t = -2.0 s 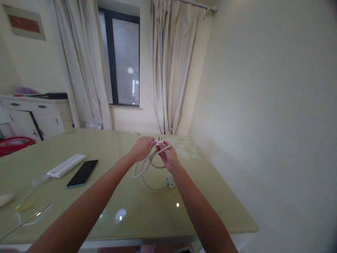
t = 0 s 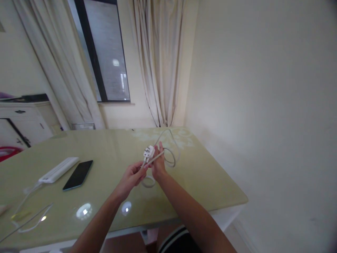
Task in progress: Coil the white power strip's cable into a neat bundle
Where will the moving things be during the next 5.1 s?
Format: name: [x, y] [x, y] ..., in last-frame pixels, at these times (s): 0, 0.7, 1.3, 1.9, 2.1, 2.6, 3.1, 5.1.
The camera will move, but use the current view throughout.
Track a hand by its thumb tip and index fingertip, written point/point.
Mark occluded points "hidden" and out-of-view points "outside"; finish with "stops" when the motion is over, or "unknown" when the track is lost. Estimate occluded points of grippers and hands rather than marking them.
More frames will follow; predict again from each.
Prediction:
small white power strip with cable and plug: [158, 156] [156, 160] [151, 164] [158, 155] [159, 156] [158, 158] [153, 148] [169, 159]
left hand: [149, 164]/[150, 165] [149, 157]/[146, 153] [141, 153]/[140, 154] [107, 145]/[108, 142] [114, 154]/[114, 147] [154, 158]/[154, 155] [143, 155]/[145, 161] [160, 155]/[157, 145]

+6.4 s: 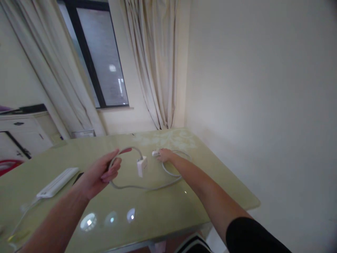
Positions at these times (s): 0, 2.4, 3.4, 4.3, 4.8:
small white power strip with cable and plug: [145, 169] [150, 148] [167, 151] [165, 155] [154, 155]
right hand: [157, 156]/[158, 155] [171, 155]/[169, 159] [165, 158]/[163, 163] [161, 166]/[157, 165] [165, 161]/[163, 158]

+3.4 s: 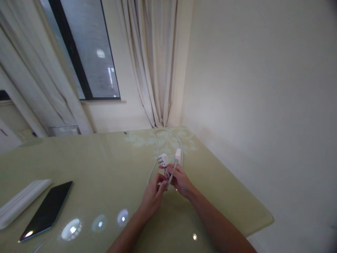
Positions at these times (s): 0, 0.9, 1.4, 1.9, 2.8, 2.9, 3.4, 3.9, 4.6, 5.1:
small white power strip with cable and plug: [170, 157] [165, 161] [152, 160] [149, 163] [150, 170] [150, 169] [150, 172] [153, 171] [150, 172] [149, 170]
left hand: [167, 180]/[167, 183] [156, 179]/[154, 185] [132, 180]/[126, 191] [159, 178]/[162, 168] [156, 172]/[157, 171] [161, 178]/[160, 175] [161, 182]/[163, 181] [149, 182]/[159, 171] [137, 168]/[149, 172] [144, 170]/[150, 165]
right hand: [167, 167]/[164, 172] [163, 177]/[157, 174] [166, 169]/[163, 164] [160, 175]/[161, 174] [163, 169]/[163, 175] [159, 174]/[159, 179] [154, 178]/[159, 179] [163, 172]/[159, 169] [159, 184]/[152, 175] [161, 173]/[161, 164]

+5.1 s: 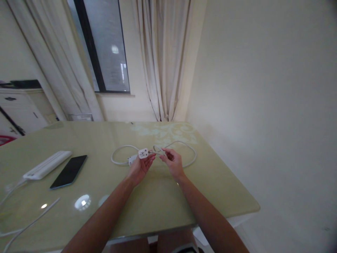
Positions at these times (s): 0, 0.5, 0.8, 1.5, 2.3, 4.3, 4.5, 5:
left hand: [145, 153]/[150, 150] [147, 152]/[152, 155] [131, 147]/[136, 152] [126, 147]/[126, 154] [140, 147]/[145, 152] [156, 163]/[154, 155] [150, 166]/[159, 155] [151, 169]/[164, 160]
right hand: [159, 156]/[160, 149] [153, 166]/[147, 154] [149, 170]/[141, 162] [147, 174]/[150, 162] [141, 184]/[148, 179] [157, 161]/[155, 170] [173, 148]/[168, 158] [179, 144]/[175, 153]

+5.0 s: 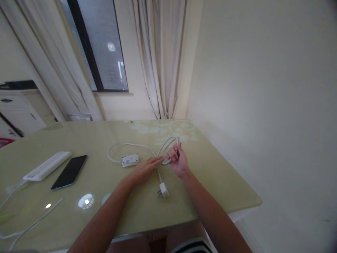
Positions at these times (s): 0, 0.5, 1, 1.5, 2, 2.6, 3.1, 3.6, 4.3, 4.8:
small white power strip with cable and plug: [150, 155] [151, 155] [152, 156] [147, 153] [152, 152] [140, 148] [138, 152] [155, 154] [158, 159] [166, 152]
left hand: [153, 168]/[165, 158] [156, 166]/[163, 163] [159, 169]/[163, 169] [155, 156]/[156, 157] [164, 162]/[169, 166] [137, 146]/[140, 153] [144, 147]/[147, 147] [165, 166]/[162, 166] [145, 154]/[143, 167] [157, 166]/[154, 150]
right hand: [179, 141]/[176, 151] [181, 140]/[179, 150] [180, 140]/[180, 149] [171, 146]/[169, 153] [168, 148]/[166, 153] [144, 173]/[144, 160] [148, 167]/[148, 165] [177, 143]/[175, 150] [162, 153]/[163, 153] [182, 141]/[182, 151]

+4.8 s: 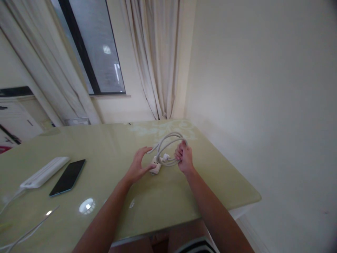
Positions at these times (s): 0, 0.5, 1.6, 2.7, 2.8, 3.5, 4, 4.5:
small white power strip with cable and plug: [164, 153] [165, 154] [159, 152] [160, 160] [160, 161] [154, 158] [134, 157] [153, 155]
left hand: [156, 167]/[152, 152] [144, 152]/[145, 153] [159, 161]/[158, 165] [150, 167]/[156, 157] [149, 167]/[156, 157] [140, 149]/[141, 154] [116, 145]/[118, 152] [136, 152]/[134, 160]
right hand: [180, 141]/[181, 151] [187, 138]/[186, 149] [168, 146]/[167, 156] [160, 160]/[160, 167] [160, 159]/[160, 167] [150, 169]/[155, 171] [158, 165]/[158, 165] [166, 153]/[168, 141]

